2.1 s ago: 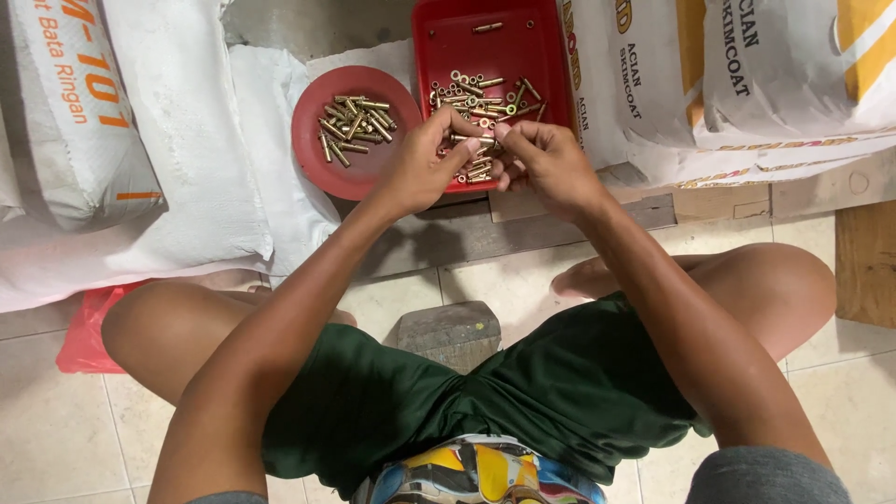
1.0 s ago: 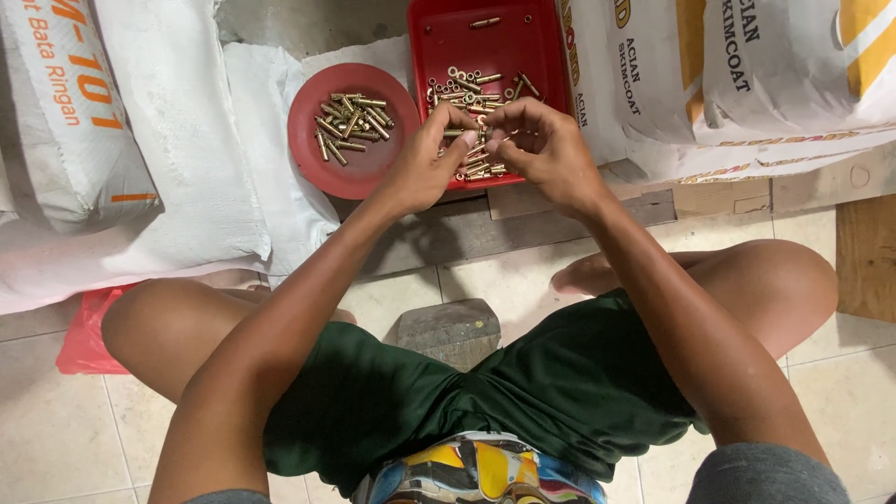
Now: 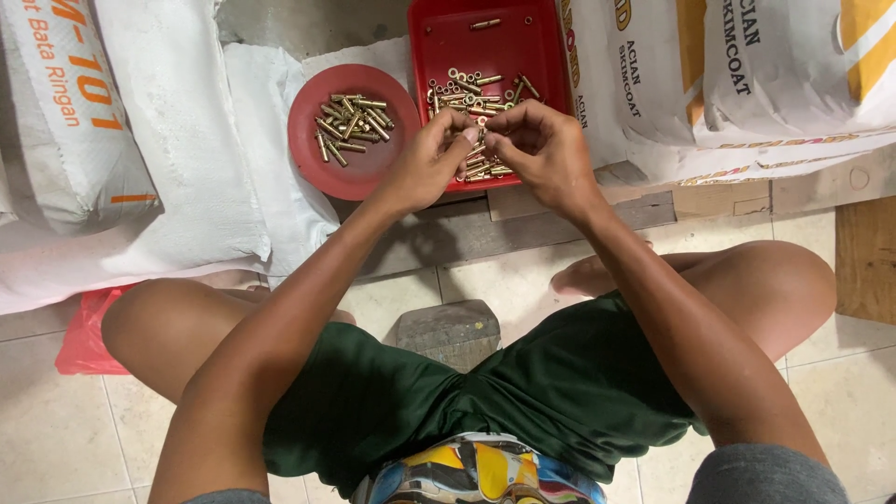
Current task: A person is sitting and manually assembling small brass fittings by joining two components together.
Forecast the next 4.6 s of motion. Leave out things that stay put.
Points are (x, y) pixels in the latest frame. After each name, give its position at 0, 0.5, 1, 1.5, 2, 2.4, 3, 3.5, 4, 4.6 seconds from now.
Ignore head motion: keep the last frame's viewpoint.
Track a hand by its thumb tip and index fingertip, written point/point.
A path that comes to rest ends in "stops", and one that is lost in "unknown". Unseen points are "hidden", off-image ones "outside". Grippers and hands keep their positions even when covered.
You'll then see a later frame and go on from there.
brass anchor bolt: (466, 132) (467, 129) (475, 140) (476, 125) (476, 102) (464, 113) (471, 110) (476, 107) (489, 97) (502, 89)
left hand: (473, 132)/(478, 129) (477, 139)/(482, 125) (479, 150)/(478, 140) (458, 123)/(480, 126) (479, 108)/(478, 114) (469, 110)/(475, 81) (481, 113)/(488, 119) (487, 112)/(485, 115) (479, 95)/(489, 91) (482, 96)/(491, 82)
right hand: (488, 140)/(486, 122) (495, 126)/(492, 132) (491, 150)/(486, 149) (496, 128)/(489, 117) (493, 107)/(488, 108) (470, 125)/(460, 112) (472, 144)/(468, 133) (495, 115)/(496, 111) (509, 105)/(506, 78) (533, 91)/(524, 81)

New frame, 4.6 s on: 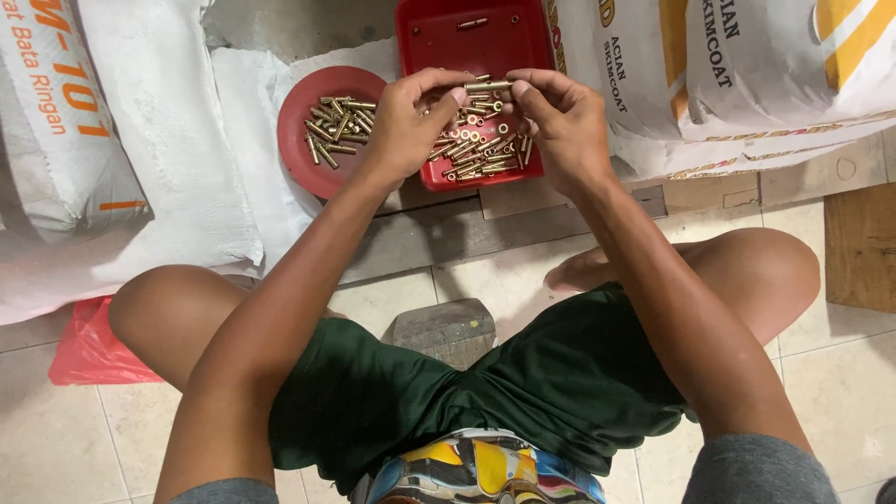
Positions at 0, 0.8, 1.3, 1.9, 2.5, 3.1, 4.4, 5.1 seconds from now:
brass anchor bolt: hidden hidden hidden hidden (347, 150) (442, 81) (450, 104) (451, 102)
left hand: (466, 94)/(475, 80) (429, 75)/(429, 62) (351, 136)/(368, 127) (312, 181)/(315, 158) (328, 155)/(333, 143) (451, 87)/(459, 93) (438, 114)/(455, 116) (443, 110)/(459, 114)
right hand: (516, 88)/(507, 78) (541, 70)/(546, 49) (414, 163)/(405, 155) (337, 164)/(343, 157) (356, 155)/(357, 149) (454, 119)/(454, 93) (463, 104)/(457, 96) (463, 107)/(459, 105)

